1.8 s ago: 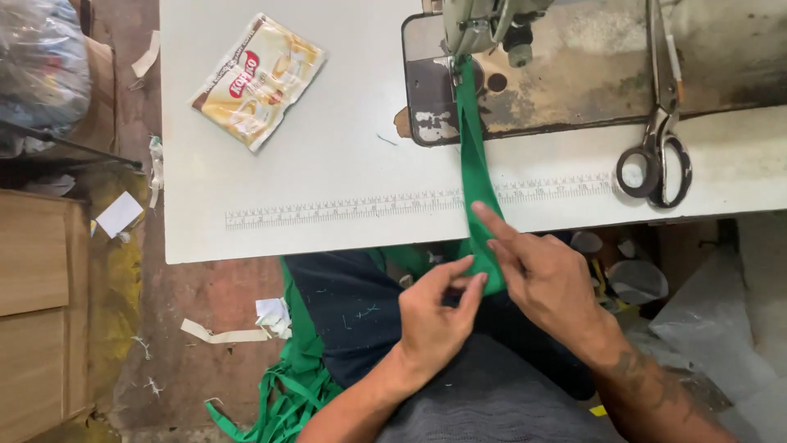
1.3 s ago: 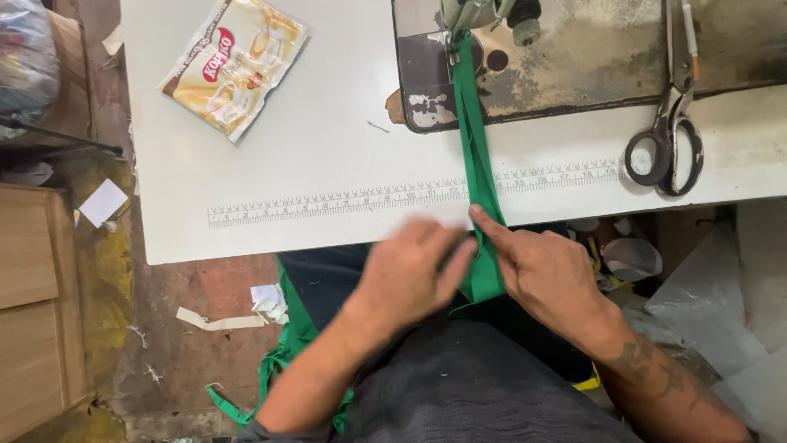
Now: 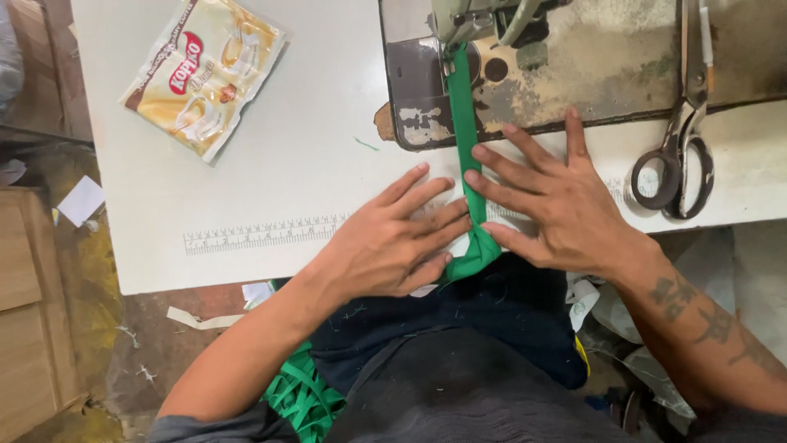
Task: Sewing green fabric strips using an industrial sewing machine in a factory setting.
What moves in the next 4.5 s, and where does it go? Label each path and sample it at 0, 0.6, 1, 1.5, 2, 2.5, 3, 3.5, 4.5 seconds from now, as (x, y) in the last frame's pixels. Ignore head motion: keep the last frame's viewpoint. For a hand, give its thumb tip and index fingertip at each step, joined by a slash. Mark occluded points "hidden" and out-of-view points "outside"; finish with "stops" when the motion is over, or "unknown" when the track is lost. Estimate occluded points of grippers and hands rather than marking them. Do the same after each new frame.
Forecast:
green fabric strip: (472, 178) (469, 162) (471, 166) (474, 196) (478, 206) (480, 212) (475, 216) (471, 192) (467, 153)
left hand: (453, 259)/(475, 220) (441, 186)/(461, 158) (463, 195)/(467, 141) (476, 299)/(460, 273) (478, 302)/(476, 283) (463, 229)/(470, 195) (458, 254)/(475, 206) (460, 258)/(472, 205) (442, 179)/(462, 138)
right hand: (482, 230)/(467, 174) (479, 169)/(458, 114) (483, 142)/(476, 84) (487, 253)/(506, 223) (499, 269)/(458, 236) (498, 266)/(463, 236) (486, 207)/(491, 141) (468, 231)/(463, 159) (472, 164)/(456, 101)

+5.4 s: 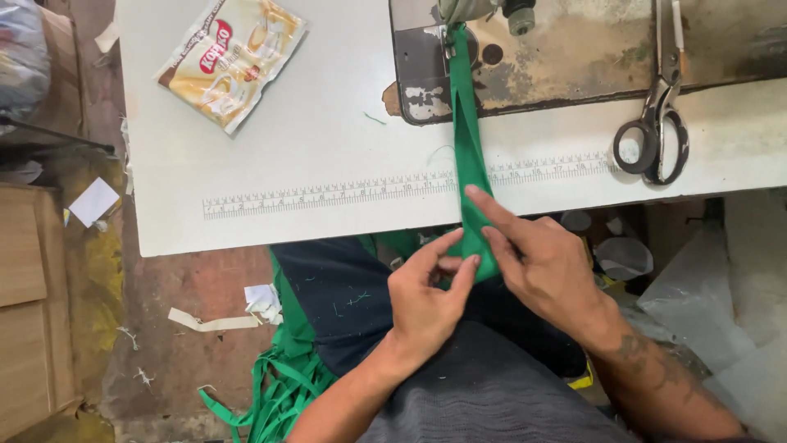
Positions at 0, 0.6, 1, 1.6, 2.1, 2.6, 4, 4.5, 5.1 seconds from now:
green fabric strip: (471, 166) (473, 165) (471, 166) (472, 170) (474, 172) (475, 172) (468, 150) (468, 150) (467, 136)
left hand: (474, 259)/(459, 231) (462, 185)/(466, 154) (433, 168)/(441, 124) (447, 191)/(444, 165) (470, 248)/(456, 214) (468, 247)/(472, 227) (459, 215)/(468, 165) (457, 220)/(466, 166) (448, 200)/(466, 153)
right hand: (491, 234)/(475, 196) (492, 234)/(464, 202) (490, 236)/(453, 199) (497, 233)/(500, 192) (495, 237)/(479, 204) (494, 241)/(465, 209) (477, 163)/(467, 114) (468, 176)/(459, 117) (469, 176)/(459, 114)

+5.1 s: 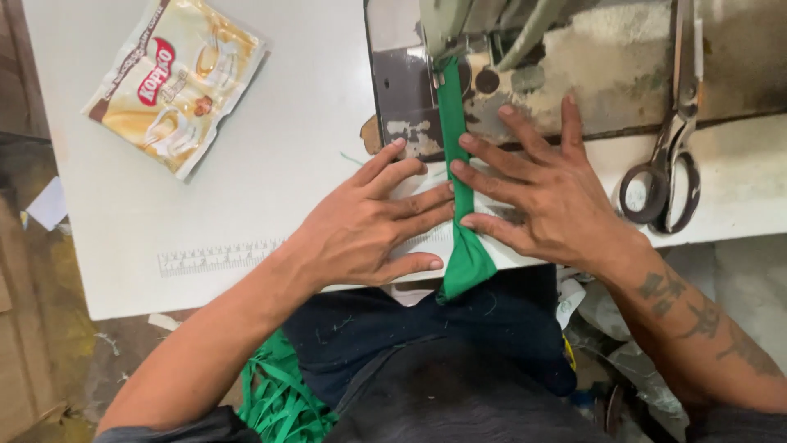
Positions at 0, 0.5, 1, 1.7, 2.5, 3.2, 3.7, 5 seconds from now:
green fabric strip: (461, 187) (463, 180) (473, 174) (461, 186) (460, 209) (466, 206) (466, 211) (459, 190)
left hand: (440, 267)/(459, 206) (439, 205)/(454, 149) (460, 181)/(454, 141) (439, 186)/(453, 167) (438, 311)/(425, 288) (465, 330)/(463, 303) (453, 268)/(458, 223) (452, 299)/(459, 234)
right hand: (463, 224)/(452, 164) (463, 165)/(446, 110) (473, 187)/(495, 179) (456, 209)/(479, 177) (482, 294)/(512, 239) (491, 296)/(456, 255) (491, 296)/(455, 254) (467, 238)/(449, 197)

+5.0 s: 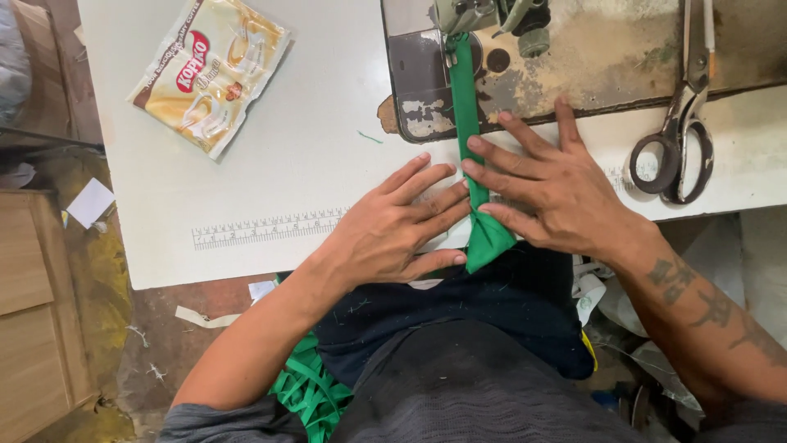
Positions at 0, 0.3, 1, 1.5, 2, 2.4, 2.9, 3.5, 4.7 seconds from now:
large metal scissors: (682, 111) (682, 111) (682, 111) (681, 104) (649, 262) (514, 318) (452, 308) (632, 101) (635, 104)
left hand: (468, 261)/(474, 201) (466, 258)/(472, 205) (450, 181)/(464, 133) (426, 169)/(414, 132) (426, 165)/(415, 165) (429, 163)/(423, 161) (386, 162)/(373, 146) (464, 283)/(452, 265) (467, 222)/(478, 183)
right hand: (482, 208)/(464, 163) (486, 211)/(469, 171) (485, 143)/(460, 101) (655, 133)/(697, 102) (701, 339)/(659, 262) (592, 399)/(524, 315) (456, 391)/(463, 313) (610, 151)/(632, 103) (490, 223)/(466, 193)

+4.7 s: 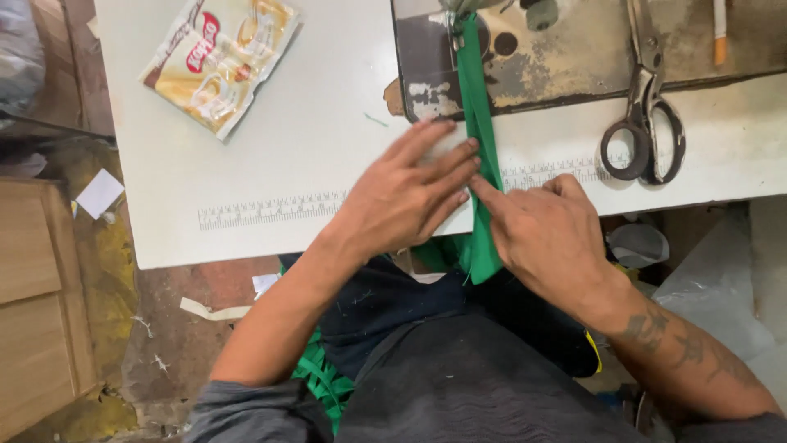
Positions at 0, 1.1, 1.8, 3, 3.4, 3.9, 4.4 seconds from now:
green fabric strip: (484, 160) (483, 151) (481, 148) (481, 149) (482, 151) (476, 143) (480, 142)
left hand: (473, 203)/(484, 165) (467, 217)/(478, 166) (456, 150)/(466, 112) (478, 224)/(476, 213) (464, 191)/(460, 183) (456, 187)/(473, 148) (455, 182)/(474, 147)
right hand: (496, 206)/(472, 175) (473, 175)/(466, 125) (473, 125)/(462, 72) (495, 209)/(469, 162) (496, 211)/(465, 168) (496, 185)/(518, 130) (483, 166)/(469, 99)

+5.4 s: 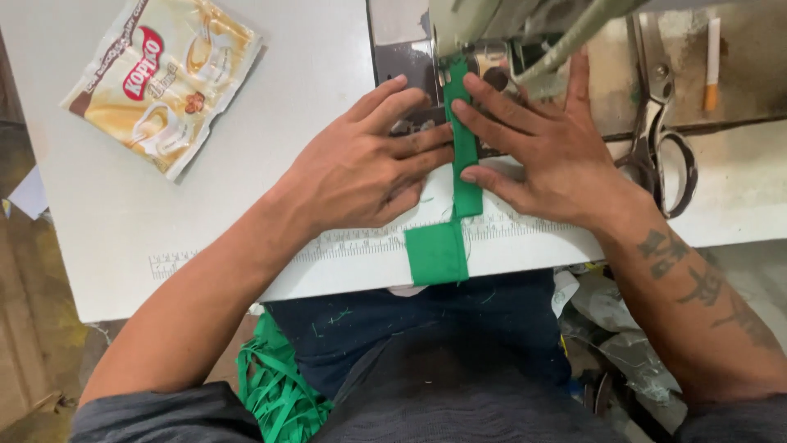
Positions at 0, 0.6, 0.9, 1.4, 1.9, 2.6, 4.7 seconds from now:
green fabric strip: (465, 178) (464, 183) (462, 182) (464, 183) (468, 183) (464, 182) (423, 175)
left hand: (428, 186)/(458, 150) (441, 229)/(452, 184) (449, 234)/(453, 191) (449, 234)/(460, 190) (455, 253)/(470, 208) (442, 257)/(458, 218) (392, 11)/(372, 29)
right hand: (468, 175)/(455, 111) (479, 187)/(489, 192) (442, 200)/(478, 196) (467, 202)/(477, 207) (473, 207)/(488, 213) (470, 225)/(458, 183) (560, 63)/(579, 11)

